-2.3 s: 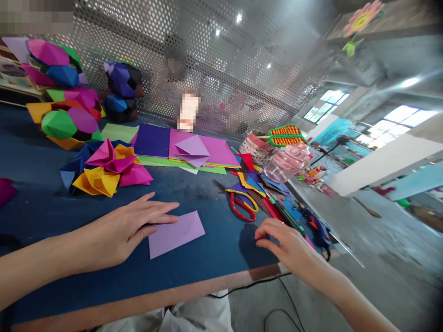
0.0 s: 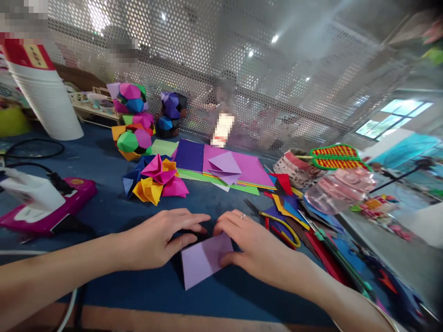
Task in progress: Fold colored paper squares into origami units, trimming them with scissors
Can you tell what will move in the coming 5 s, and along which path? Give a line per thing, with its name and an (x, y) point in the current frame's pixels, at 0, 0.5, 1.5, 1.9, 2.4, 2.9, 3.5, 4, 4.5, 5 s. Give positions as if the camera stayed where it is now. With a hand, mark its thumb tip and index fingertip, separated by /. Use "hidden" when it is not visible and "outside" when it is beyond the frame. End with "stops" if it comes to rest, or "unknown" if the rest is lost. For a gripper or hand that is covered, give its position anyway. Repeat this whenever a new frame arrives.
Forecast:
light purple origami paper: (206, 259) (202, 255) (197, 273) (205, 258) (205, 253) (200, 251) (213, 236) (212, 233) (215, 237) (213, 233)
left hand: (194, 236)/(212, 225) (205, 249)/(213, 216) (195, 260)/(214, 217) (202, 260)/(216, 219) (186, 260)/(215, 215) (192, 249)/(211, 223) (190, 229)/(201, 230) (190, 235)/(199, 241) (178, 264)/(211, 268) (190, 257)/(212, 266)
right hand: (219, 259)/(216, 242) (226, 233)/(222, 242) (215, 253)/(197, 246) (223, 241)/(214, 247) (228, 236)/(217, 243) (226, 243)/(201, 240) (236, 246)/(226, 254) (226, 254)/(218, 256) (225, 263)/(222, 264) (215, 249)/(229, 252)

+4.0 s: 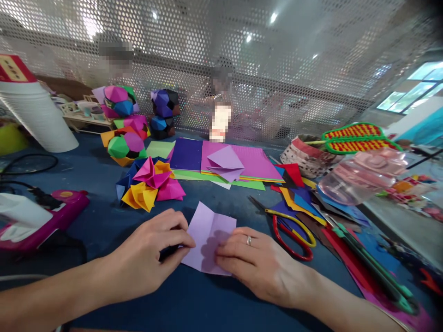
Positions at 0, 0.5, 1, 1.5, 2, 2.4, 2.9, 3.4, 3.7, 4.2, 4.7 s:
left hand: (184, 243)/(195, 250) (172, 277)/(209, 280) (183, 269)/(208, 279) (187, 263)/(209, 280) (182, 264)/(209, 271) (200, 277)/(216, 275) (206, 282)/(218, 273) (205, 273)/(216, 274) (175, 254)/(204, 262) (191, 252)/(206, 270) (205, 252)/(201, 261)
right hand: (225, 263)/(217, 266) (224, 274)/(222, 274) (214, 256)/(230, 259) (213, 251)/(227, 255) (213, 251)/(225, 254) (214, 250)/(225, 253) (218, 253)/(221, 242) (231, 250)/(223, 238) (235, 249)/(224, 253) (230, 282)/(212, 281) (229, 293)/(208, 284)

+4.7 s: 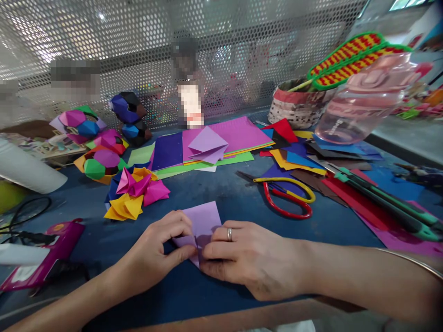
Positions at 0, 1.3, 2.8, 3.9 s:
light purple origami paper: (201, 231) (195, 231) (190, 233) (192, 233)
left hand: (193, 242)/(189, 251) (198, 245)/(185, 224) (176, 274)/(198, 284) (183, 290)/(208, 264)
right hand: (221, 273)/(202, 269) (222, 279)/(193, 267) (200, 236)/(202, 243) (206, 234)/(203, 240)

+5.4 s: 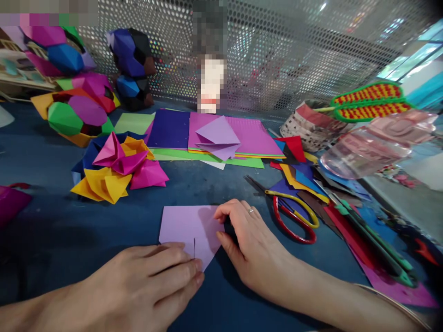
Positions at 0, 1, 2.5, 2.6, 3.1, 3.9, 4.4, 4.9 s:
left hand: (190, 296)/(206, 282) (192, 308)/(202, 294) (200, 310)/(202, 289) (200, 310)/(203, 289) (192, 310)/(192, 299) (191, 308)/(198, 296) (194, 301)/(197, 290) (176, 250)/(183, 261)
right hand: (225, 231)/(216, 223) (223, 260)/(200, 262) (202, 265)/(204, 252) (203, 264)/(204, 251) (201, 268)/(203, 250) (228, 233)/(212, 237) (226, 252)/(188, 249) (226, 251)/(187, 253)

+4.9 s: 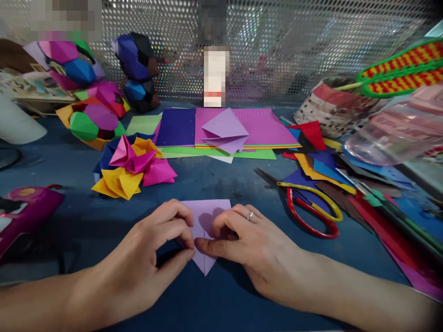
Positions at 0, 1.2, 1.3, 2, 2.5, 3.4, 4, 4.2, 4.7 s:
light purple origami paper: (205, 231) (204, 233) (204, 233) (208, 228) (211, 232) (225, 248) (220, 242) (218, 242) (214, 231)
left hand: (185, 242)/(192, 253) (179, 229)/(171, 242) (176, 225)/(168, 238) (218, 286)/(230, 260) (212, 262)/(218, 257) (206, 260)/(217, 257) (201, 264)/(208, 268) (200, 268)/(210, 267) (206, 281)/(210, 278)
right hand: (236, 245)/(196, 245) (232, 247)/(198, 249) (232, 247)/(198, 249) (241, 208)/(222, 192) (245, 217)/(219, 207) (225, 263)/(220, 256) (240, 257)/(238, 269) (234, 274)/(235, 272) (220, 246)/(234, 251)

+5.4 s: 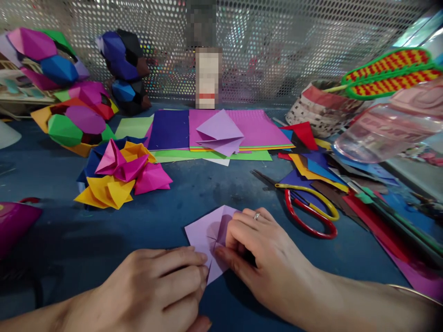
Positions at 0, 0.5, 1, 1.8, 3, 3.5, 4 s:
light purple origami paper: (215, 241) (214, 241) (215, 241) (217, 240) (219, 241) (220, 249) (213, 244)
left hand: (209, 305)/(212, 297) (209, 300)/(210, 295) (217, 322)/(222, 287) (220, 327)/(221, 286) (187, 286)/(214, 266) (186, 273)/(211, 268) (197, 309)/(213, 295)
right hand: (223, 244)/(236, 256) (223, 244)/(236, 257) (222, 245)/(236, 257) (224, 246)/(228, 237) (262, 253)/(224, 249) (247, 264)/(234, 271) (231, 268)/(234, 267)

